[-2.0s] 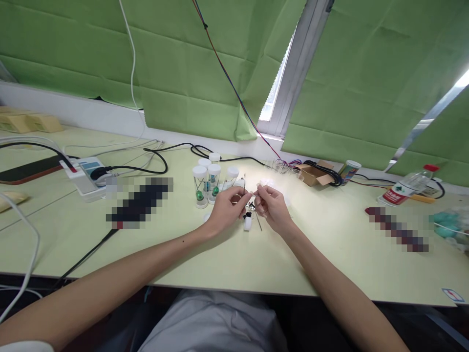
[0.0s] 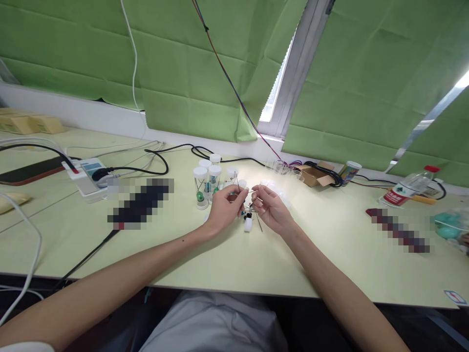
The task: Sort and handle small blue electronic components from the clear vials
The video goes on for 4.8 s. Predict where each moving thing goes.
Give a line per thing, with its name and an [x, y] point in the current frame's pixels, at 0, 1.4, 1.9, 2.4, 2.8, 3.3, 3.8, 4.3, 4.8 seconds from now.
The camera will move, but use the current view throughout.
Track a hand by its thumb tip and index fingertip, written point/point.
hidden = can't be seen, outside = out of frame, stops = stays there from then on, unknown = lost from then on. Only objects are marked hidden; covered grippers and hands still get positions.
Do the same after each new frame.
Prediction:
thin metal hex key: [238, 183] [251, 186] [253, 188] [255, 188] [257, 189] [249, 187] [247, 186] [253, 190] [252, 193]
left hand: [250, 190]/[247, 199] [256, 200]/[257, 203] [256, 201]/[254, 209] [255, 201]/[253, 211] [255, 202]/[255, 211] [254, 200]/[253, 208] [255, 201]/[253, 208] [255, 203]/[252, 212] [255, 206]/[253, 214]
right hand: [259, 187]/[255, 190] [257, 188]/[260, 192] [255, 190]/[257, 193] [254, 190]/[256, 194] [254, 190]/[255, 195] [257, 188]/[258, 194] [259, 186]/[260, 193] [258, 187]/[260, 194] [255, 205]/[251, 207]

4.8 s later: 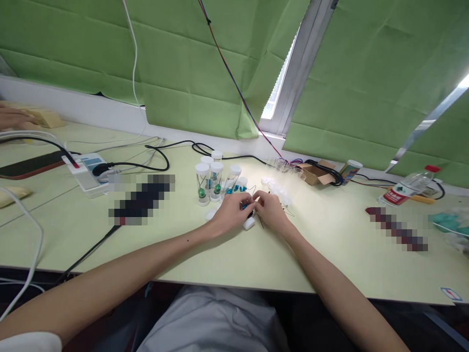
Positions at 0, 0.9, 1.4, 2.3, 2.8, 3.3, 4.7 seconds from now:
left hand: [256, 203]/[255, 211] [255, 203]/[249, 217] [255, 201]/[251, 214] [251, 201]/[256, 201] [250, 205]/[252, 204] [253, 211]/[254, 217] [250, 205]/[255, 211]
right hand: [256, 203]/[252, 204] [254, 191]/[253, 201] [252, 191]/[252, 202] [257, 189]/[254, 198] [264, 184]/[261, 193] [256, 189]/[255, 198] [256, 197]/[258, 207]

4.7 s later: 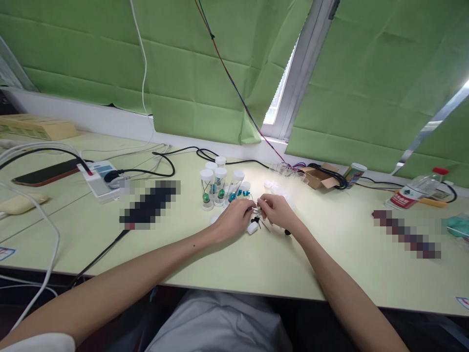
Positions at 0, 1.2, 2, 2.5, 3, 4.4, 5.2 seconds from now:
small round black part: [255, 220] [253, 219] [254, 209] [256, 204] [256, 203] hidden hidden
left hand: [253, 209]/[258, 215] [251, 209]/[257, 213] [252, 202]/[256, 200] [252, 200]/[256, 199] [252, 201]/[256, 202] [255, 203]/[258, 204] [251, 202]/[256, 199]
right hand: [259, 201]/[261, 211] [261, 221]/[259, 221] [258, 210]/[256, 210] [258, 205]/[255, 203] [257, 203]/[255, 201] [254, 198]/[252, 205] [258, 206]/[257, 208]

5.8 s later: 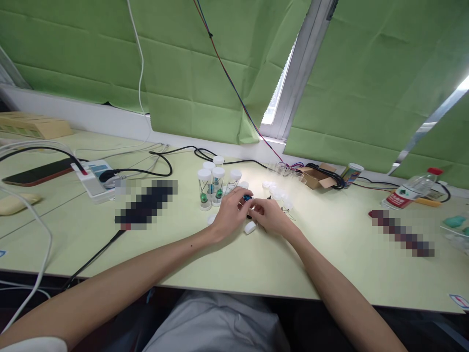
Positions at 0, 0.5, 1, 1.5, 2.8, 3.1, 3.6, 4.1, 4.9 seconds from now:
small blue component: [247, 198] [248, 198] [249, 200] [249, 201] [250, 205] stops
left hand: [251, 200]/[254, 199] [252, 201]/[254, 200] [253, 202]/[255, 201] [254, 203]/[255, 203] [256, 206]/[258, 207] [255, 207]/[259, 210] stops
right hand: [249, 210]/[249, 214] [257, 207]/[256, 205] [258, 208]/[257, 207] [258, 207]/[256, 209] [258, 206]/[255, 210] stops

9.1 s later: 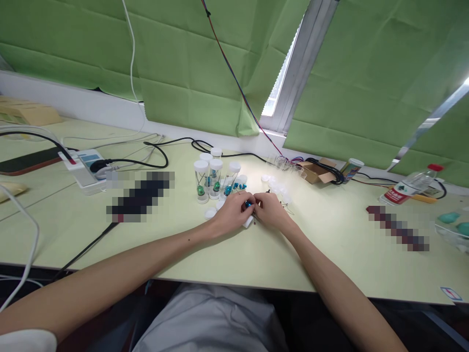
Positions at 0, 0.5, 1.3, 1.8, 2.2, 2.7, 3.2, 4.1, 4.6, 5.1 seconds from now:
small blue component: [248, 203] [248, 203] [244, 197] [243, 196] [243, 193] [241, 194] [237, 195] [245, 193] stops
left hand: [252, 206]/[256, 209] [252, 203]/[256, 207] [250, 197]/[252, 200] [251, 197]/[252, 200] [251, 194]/[252, 197] [251, 195]/[251, 198] [250, 193]/[247, 199] [250, 188]/[245, 194] [252, 190]/[248, 193] [250, 197]/[248, 193]
right hand: [258, 205]/[255, 210] [258, 205]/[254, 210] [253, 196]/[254, 202] [252, 197]/[253, 203] [250, 194]/[252, 199] [249, 197]/[249, 201] [249, 198]/[249, 204] [248, 197]/[247, 200] [249, 191]/[248, 202] [250, 188]/[249, 204]

